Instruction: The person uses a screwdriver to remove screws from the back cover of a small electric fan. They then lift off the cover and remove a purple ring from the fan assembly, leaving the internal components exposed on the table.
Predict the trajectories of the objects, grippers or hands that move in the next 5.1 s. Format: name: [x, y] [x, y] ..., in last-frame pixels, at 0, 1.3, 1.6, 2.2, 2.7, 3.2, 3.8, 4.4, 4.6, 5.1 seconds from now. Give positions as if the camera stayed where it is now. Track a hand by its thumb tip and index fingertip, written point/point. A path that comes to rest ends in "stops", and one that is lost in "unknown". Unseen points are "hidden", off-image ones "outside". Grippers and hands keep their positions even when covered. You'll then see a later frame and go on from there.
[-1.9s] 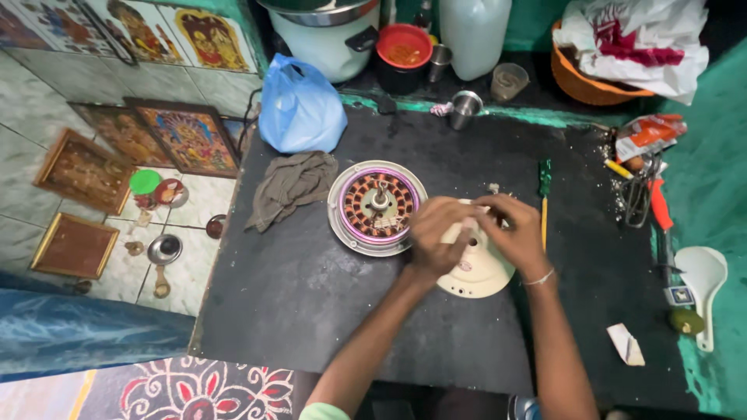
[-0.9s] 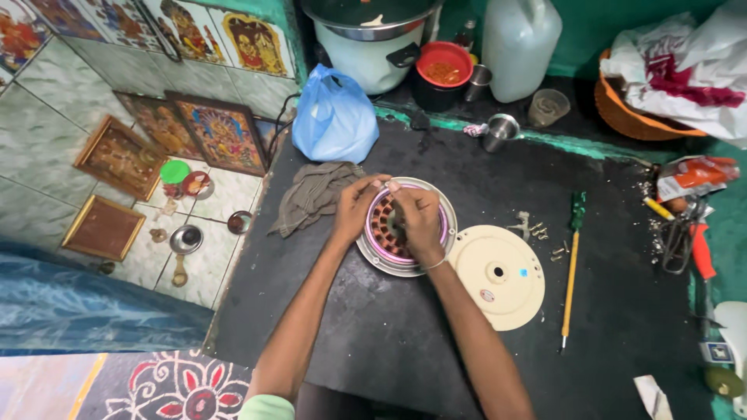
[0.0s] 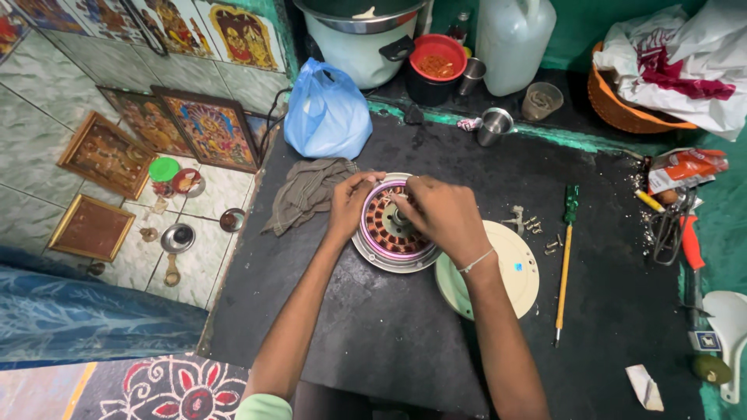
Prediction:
purple ring: [398, 219] [398, 219] [398, 219] [398, 219] [398, 219] [398, 219] [398, 219] [398, 219] [398, 219] [412, 213]
fan motor with copper coils in round housing: [398, 222] [400, 221] [401, 220] [400, 221] [399, 222] [400, 221] [400, 219] [405, 216] [402, 214] [413, 216]
left hand: [372, 180]/[383, 179] [373, 179]/[384, 178] [373, 179]/[384, 179] [374, 179]/[385, 180] [373, 179]/[384, 180] [374, 180]/[384, 181] [372, 177]/[384, 179] [372, 174]/[381, 178] [368, 174]/[380, 178] [386, 240]/[389, 174]
right hand: [393, 199]/[412, 194] [411, 230]/[393, 189] [415, 216]/[417, 194] [394, 210]/[425, 206] [396, 206]/[409, 198] [402, 211]/[402, 193] [400, 206]/[404, 197] [400, 199]/[405, 191] [401, 198]/[404, 189] [427, 262]/[435, 167]

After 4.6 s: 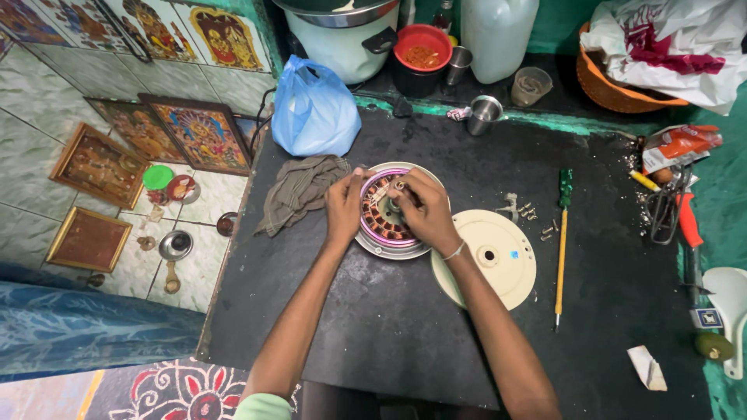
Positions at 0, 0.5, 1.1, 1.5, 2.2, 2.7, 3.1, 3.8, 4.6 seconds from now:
purple ring: [392, 208] [404, 210] [412, 203] [414, 201] [449, 205] [472, 186] [496, 178] stops
fan motor with copper coils in round housing: [394, 210] [405, 211] [405, 211] [405, 211] [405, 211] [405, 211] [405, 211] [408, 212] [386, 173]
left hand: [359, 171]/[371, 175] [380, 237]/[380, 170] [391, 246]/[388, 169] [389, 244]/[385, 165] [391, 226]/[390, 152] [429, 224]/[412, 167] [421, 215]/[415, 170] [409, 201]/[408, 188] [389, 160]/[378, 149]
right hand: [392, 194]/[396, 184] [421, 257]/[426, 161] [416, 251]/[449, 166] [414, 254]/[450, 167] [489, 236]/[468, 200] [523, 189]/[490, 176] [540, 183]/[512, 173] [542, 186]/[516, 176] [536, 184]/[513, 174]

